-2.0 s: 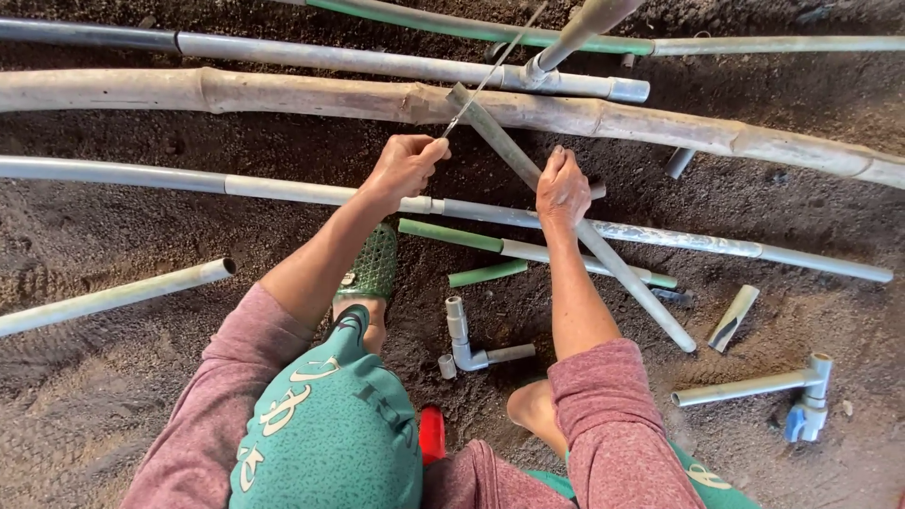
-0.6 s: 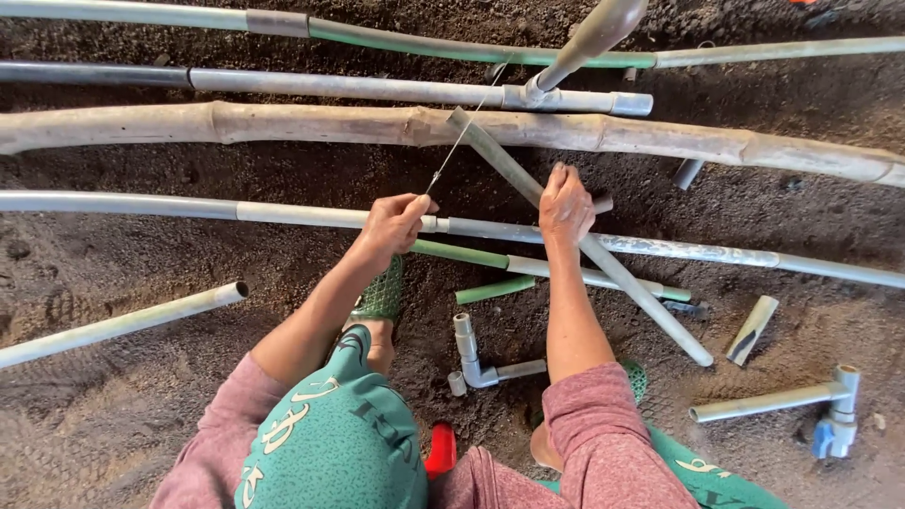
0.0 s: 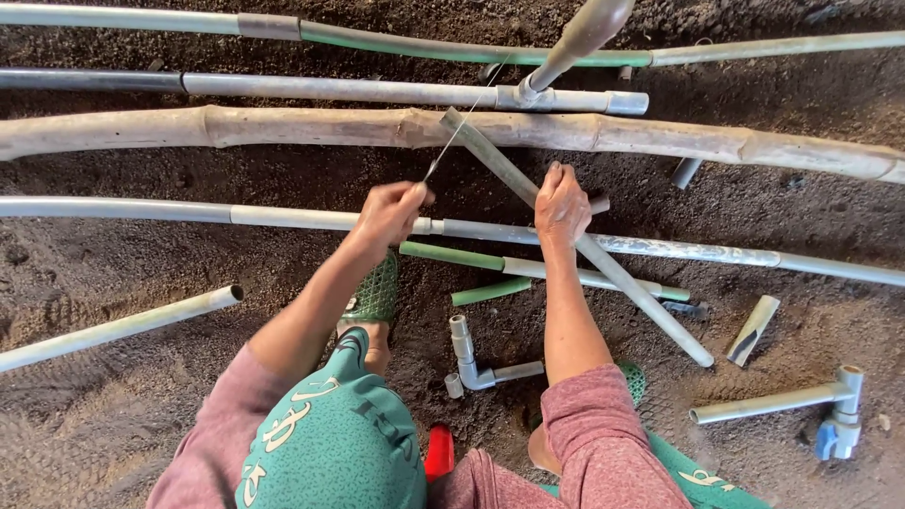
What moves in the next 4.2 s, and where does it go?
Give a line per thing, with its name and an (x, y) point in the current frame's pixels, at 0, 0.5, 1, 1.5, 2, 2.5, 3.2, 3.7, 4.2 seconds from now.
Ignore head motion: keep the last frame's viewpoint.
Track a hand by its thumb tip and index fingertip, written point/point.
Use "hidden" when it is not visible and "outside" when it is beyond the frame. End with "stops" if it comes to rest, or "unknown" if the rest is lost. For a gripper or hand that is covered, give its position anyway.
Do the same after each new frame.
thin hacksaw blade: (467, 116) (458, 127) (461, 122) (454, 130) (453, 127) (449, 134) (467, 102) (459, 117) (469, 101)
right hand: (557, 165)/(553, 179) (555, 166)/(551, 179) (556, 164)/(553, 176) (554, 163)/(551, 175) (553, 163)/(550, 174) (551, 163)/(548, 174) (548, 165)/(545, 175) (514, 192)/(532, 174) (518, 192)/(535, 174)

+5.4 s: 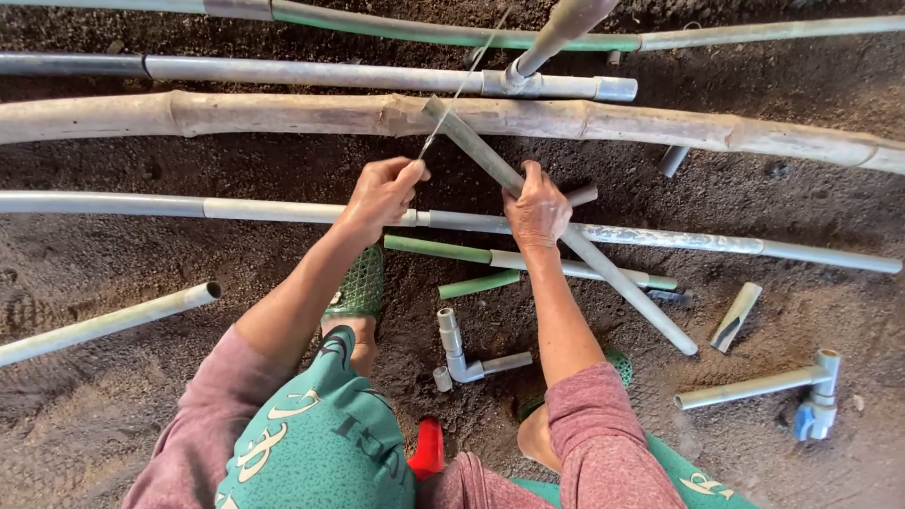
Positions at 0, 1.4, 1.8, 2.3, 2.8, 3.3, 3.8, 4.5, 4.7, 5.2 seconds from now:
thin hacksaw blade: (464, 82) (437, 126) (438, 126) (442, 121) (451, 109) (456, 102) (461, 90) (435, 129) (462, 86) (451, 102)
left hand: (416, 167)/(425, 182) (392, 201)/(404, 212) (392, 203)/(405, 213) (398, 196)/(410, 208) (402, 185)/(413, 200) (405, 178)/(416, 190) (409, 171)/(420, 184) (392, 209)/(405, 218) (412, 171)/(423, 183) (406, 176)/(418, 188)

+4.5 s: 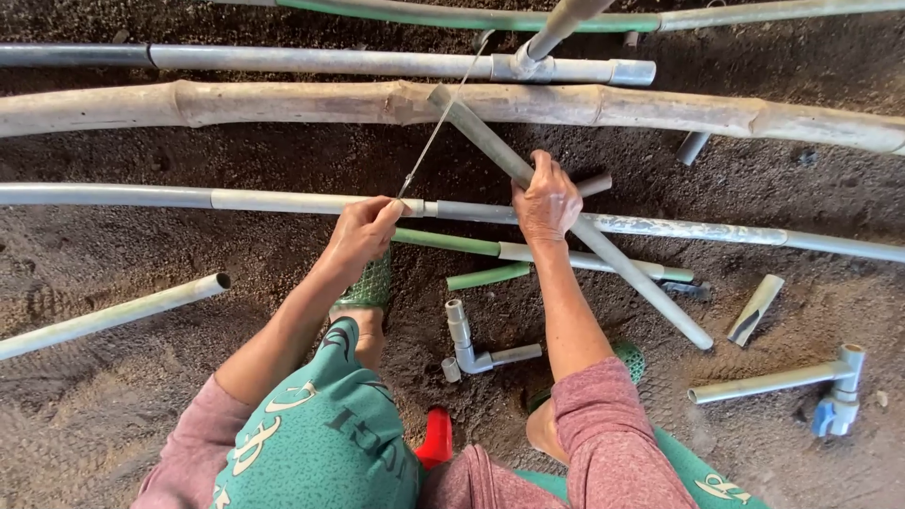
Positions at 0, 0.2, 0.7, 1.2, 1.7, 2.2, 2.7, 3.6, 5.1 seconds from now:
thin hacksaw blade: (444, 116) (472, 70) (461, 88) (454, 102) (450, 109) (445, 112) (444, 114) (474, 68) (461, 84)
left hand: (399, 200)/(412, 209) (419, 160)/(431, 173) (413, 165)/(426, 178) (408, 180)/(420, 192) (403, 187)/(414, 199) (400, 195)/(414, 204) (403, 200)/(414, 212) (419, 154)/(430, 168) (412, 163)/(422, 179)

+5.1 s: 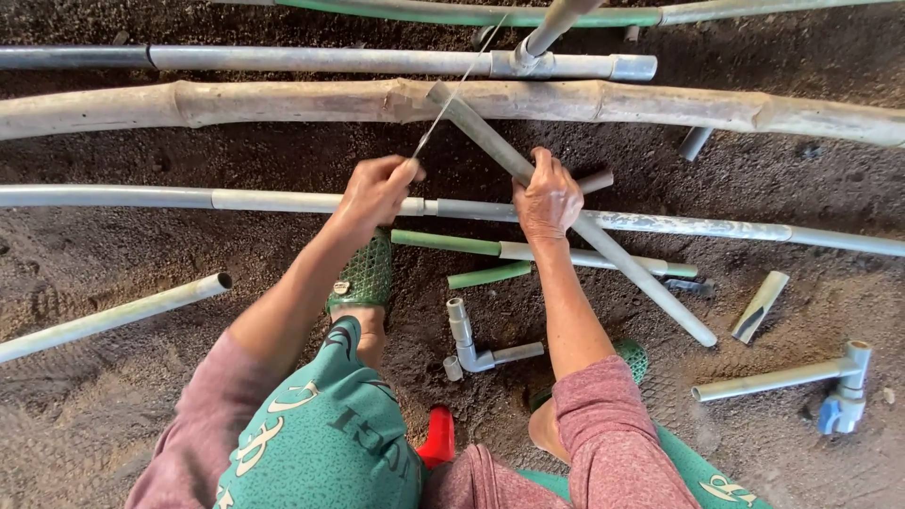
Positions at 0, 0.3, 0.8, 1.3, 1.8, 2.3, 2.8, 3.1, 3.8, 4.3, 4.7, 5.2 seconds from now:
thin hacksaw blade: (460, 85) (448, 105) (457, 90) (460, 83) (473, 67) (472, 71) (465, 79) (445, 113) (471, 76) (463, 87) (445, 111) (445, 113)
left hand: (411, 165)/(422, 181) (402, 185)/(413, 199) (408, 173)/(419, 188) (414, 164)/(425, 180) (419, 156)/(430, 172) (423, 155)/(433, 170) (414, 163)/(426, 178) (397, 192)/(411, 204) (417, 159)/(428, 173) (414, 163)/(428, 176) (399, 193)/(413, 205) (400, 201)/(414, 212)
right hand: (517, 181)/(535, 159) (518, 181)/(536, 157) (518, 179)/(536, 157) (519, 180)/(537, 157) (518, 181)/(536, 160) (519, 181)/(537, 160) (522, 161)/(538, 158) (555, 144)/(552, 155) stops

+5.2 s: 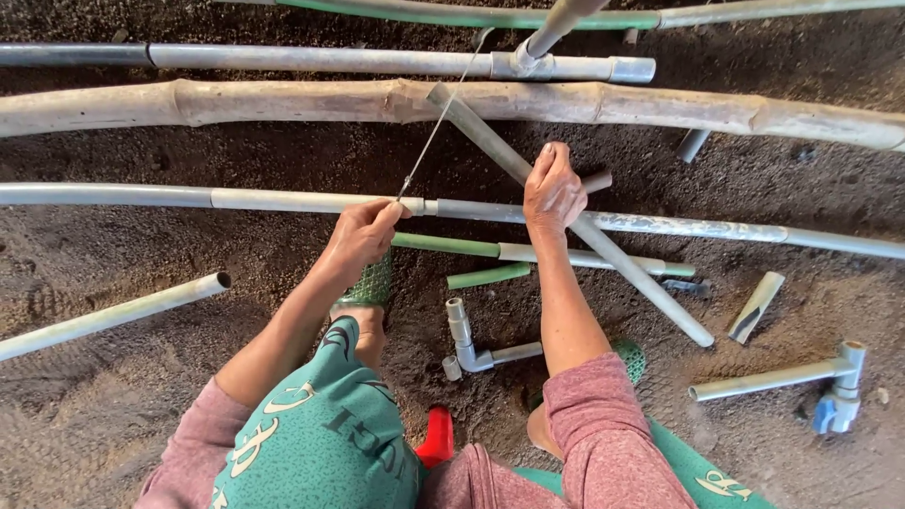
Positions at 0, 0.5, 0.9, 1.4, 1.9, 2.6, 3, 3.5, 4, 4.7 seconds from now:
thin hacksaw blade: (443, 115) (446, 111) (470, 73) (473, 70) (472, 69) (459, 88) (472, 70) (468, 77) (458, 90) (476, 64)
left hand: (396, 202)/(410, 212) (400, 192)/(411, 205) (419, 157)/(430, 173) (421, 153)/(432, 168) (417, 157)/(428, 171) (412, 171)/(424, 185) (418, 156)/(429, 171) (415, 162)/(426, 175) (407, 169)/(420, 183) (420, 151)/(431, 166)

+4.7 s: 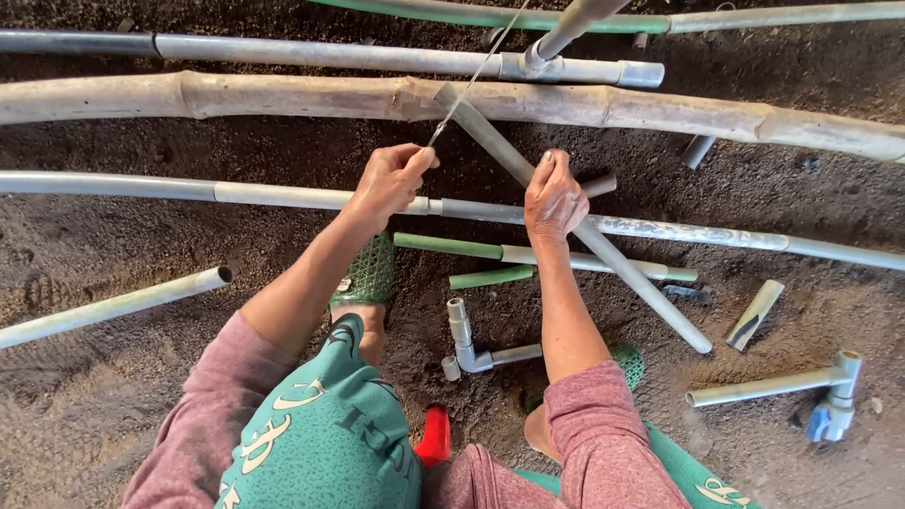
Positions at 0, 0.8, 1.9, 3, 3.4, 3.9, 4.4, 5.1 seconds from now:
thin hacksaw blade: (479, 71) (451, 113) (448, 114) (451, 108) (455, 106) (459, 101) (466, 88) (452, 109)
left hand: (424, 156)/(435, 171) (408, 194)/(420, 207) (405, 194)/(418, 206) (406, 187)/(418, 201) (413, 186)/(425, 199) (413, 182)/(425, 195) (420, 169)/(430, 185) (410, 189)/(422, 203)
right hand: (551, 153)/(546, 161) (548, 156)/(543, 164) (546, 155)/(539, 163) (566, 142)/(557, 151) stops

